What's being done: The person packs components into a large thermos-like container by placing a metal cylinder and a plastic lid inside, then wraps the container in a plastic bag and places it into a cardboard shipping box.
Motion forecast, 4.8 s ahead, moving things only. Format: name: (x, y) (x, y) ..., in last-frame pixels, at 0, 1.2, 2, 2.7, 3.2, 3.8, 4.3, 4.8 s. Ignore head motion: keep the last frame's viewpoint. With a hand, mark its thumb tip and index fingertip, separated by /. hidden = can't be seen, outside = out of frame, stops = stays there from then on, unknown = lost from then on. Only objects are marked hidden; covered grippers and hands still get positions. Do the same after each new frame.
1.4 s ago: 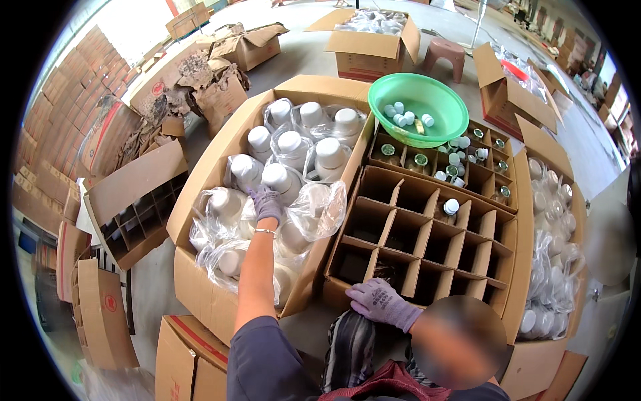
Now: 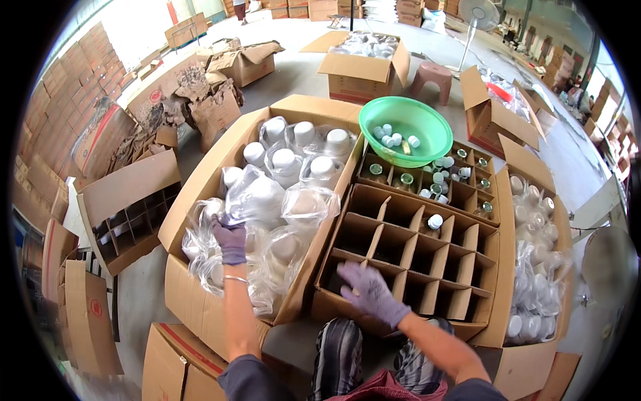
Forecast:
white plastic thermos body: (256, 200) (386, 306) (405, 357) (371, 335) (394, 356) (412, 367) (409, 350) (409, 350)
clear plastic bag: (254, 200) (387, 292) (447, 292) (421, 315) (439, 338) stops
round white lid with black center: hidden (384, 206) (406, 282) (382, 274) (405, 289) (416, 306) (424, 270) (396, 252)
left hand: (215, 210)/(221, 213) (335, 322)/(351, 309) (343, 309)/(379, 269) (348, 329)/(353, 315) (354, 263)/(377, 251) (379, 300)/(391, 274) (414, 278)/(409, 249) (394, 249)/(383, 242)
right hand: (343, 290)/(341, 268) (423, 312)/(403, 291) (470, 277)/(467, 273) (426, 333)/(427, 333) (457, 317)/(461, 303) (431, 322)/(422, 294) (470, 246)/(427, 247) (404, 271)/(420, 240)

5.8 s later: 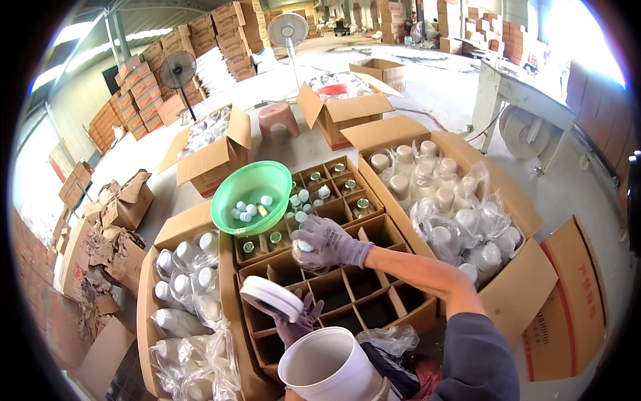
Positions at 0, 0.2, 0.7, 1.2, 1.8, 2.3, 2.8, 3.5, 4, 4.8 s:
white plastic thermos body: (330, 374) (330, 374) (342, 393) (351, 394) outside outside outside (365, 400) outside outside
round white lid with black center: (271, 298) (250, 301) (225, 336) (255, 374) (256, 335) (274, 326) (320, 350) (353, 379) (338, 372) (338, 345)
shiny silver cylinder liner: (311, 256) (296, 275) (269, 311) (313, 354) (318, 370) hidden hidden hidden hidden hidden
left hand: (273, 310)/(285, 292) (273, 289)/(288, 272) (276, 327)/(275, 304) (290, 372)/(295, 349) (242, 354)/(237, 339) (266, 337)/(254, 326) (299, 367)/(309, 353) (325, 380)/(331, 373) outside outside/(395, 391)
right hand: (303, 256)/(294, 237) (299, 301)/(286, 288) (301, 315)/(297, 250) (313, 341)/(298, 323) (312, 369)/(315, 347) (320, 370)/(310, 368) (341, 350)/(328, 333) (375, 399)/(367, 381) (356, 391)/(338, 362) (342, 353)/(348, 335)

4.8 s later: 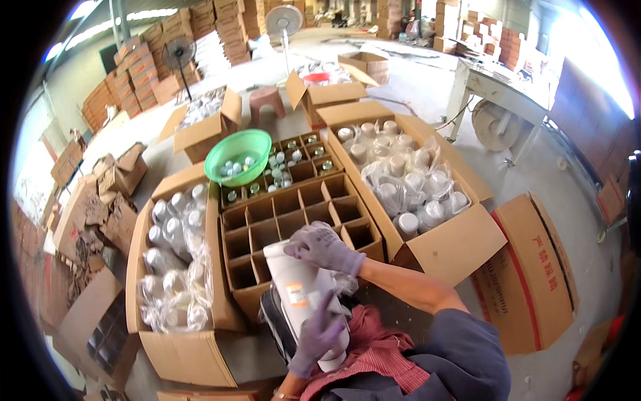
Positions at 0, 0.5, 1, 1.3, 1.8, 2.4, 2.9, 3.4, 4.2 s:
white plastic thermos body: (307, 301) (297, 304) (301, 304) (292, 308) (285, 308) (303, 320) (330, 300) (317, 322) (283, 303)
round white lid with black center: (288, 248) (290, 243) (292, 247) (283, 252) (281, 254) (298, 283) (340, 254) (323, 291) (293, 252)
left hand: (338, 318)/(333, 298) (310, 321)/(315, 301) (359, 321)/(343, 289) (342, 315)/(331, 291) (342, 323)/(335, 298) (274, 318)/(289, 328) (350, 338)/(315, 312) (286, 319)/(300, 319) (284, 313)/(287, 301)
right hand: (291, 253)/(298, 242) (301, 248)/(294, 241) (289, 256)/(293, 247) (287, 259)/(287, 245) (286, 266)/(288, 250) (306, 282)/(296, 279) (336, 255)/(344, 254) (332, 290)/(320, 278) (291, 250)/(295, 247)

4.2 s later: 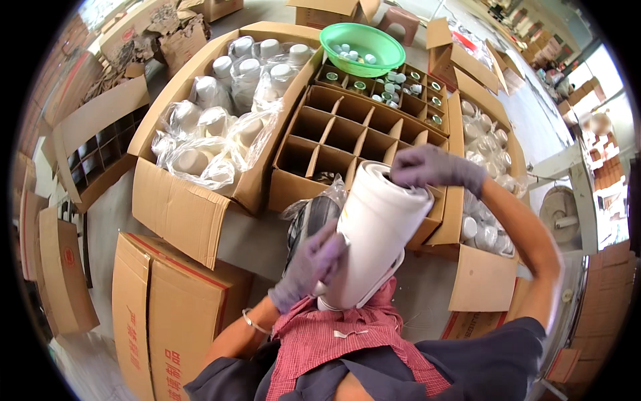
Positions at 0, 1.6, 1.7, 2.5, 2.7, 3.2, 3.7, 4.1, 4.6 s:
white plastic thermos body: (373, 239) (399, 245) (399, 245) (399, 245) (399, 245) (375, 241) (318, 191) (229, 85) (229, 101)
clear plastic bag: (325, 195) (411, 184) (411, 185) (395, 194) (363, 212) (363, 209) (296, 168) (224, 90) (229, 105)
left hand: (340, 237)/(346, 224) (329, 184)/(323, 153) (334, 180)/(327, 150) (310, 240)/(318, 238) (291, 269)/(297, 268) (319, 246)/(311, 218) (292, 225)/(285, 200) (247, 127)/(250, 111) (240, 123)/(238, 129)
right hand: (396, 180)/(398, 179) (413, 239)/(410, 231) (413, 239)/(410, 231) (402, 240)/(400, 230) (373, 308)/(372, 298) (369, 282)/(378, 259) (341, 283)/(364, 248) (249, 128)/(243, 94) (251, 120)/(247, 100)

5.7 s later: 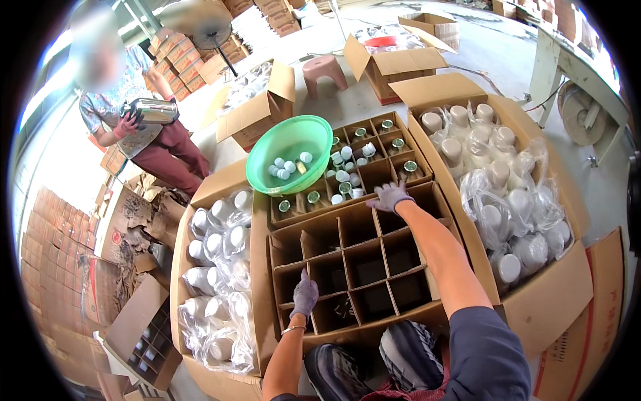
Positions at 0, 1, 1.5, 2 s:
cardboard divider grid: (363, 261) (361, 268) (400, 319) (189, 388)
left hand: (315, 280)/(304, 266) (280, 270)/(275, 254) (335, 393)/(344, 378) outside
right hand: (371, 200)/(379, 184) (441, 274)/(448, 275) (455, 330)/(452, 306) outside

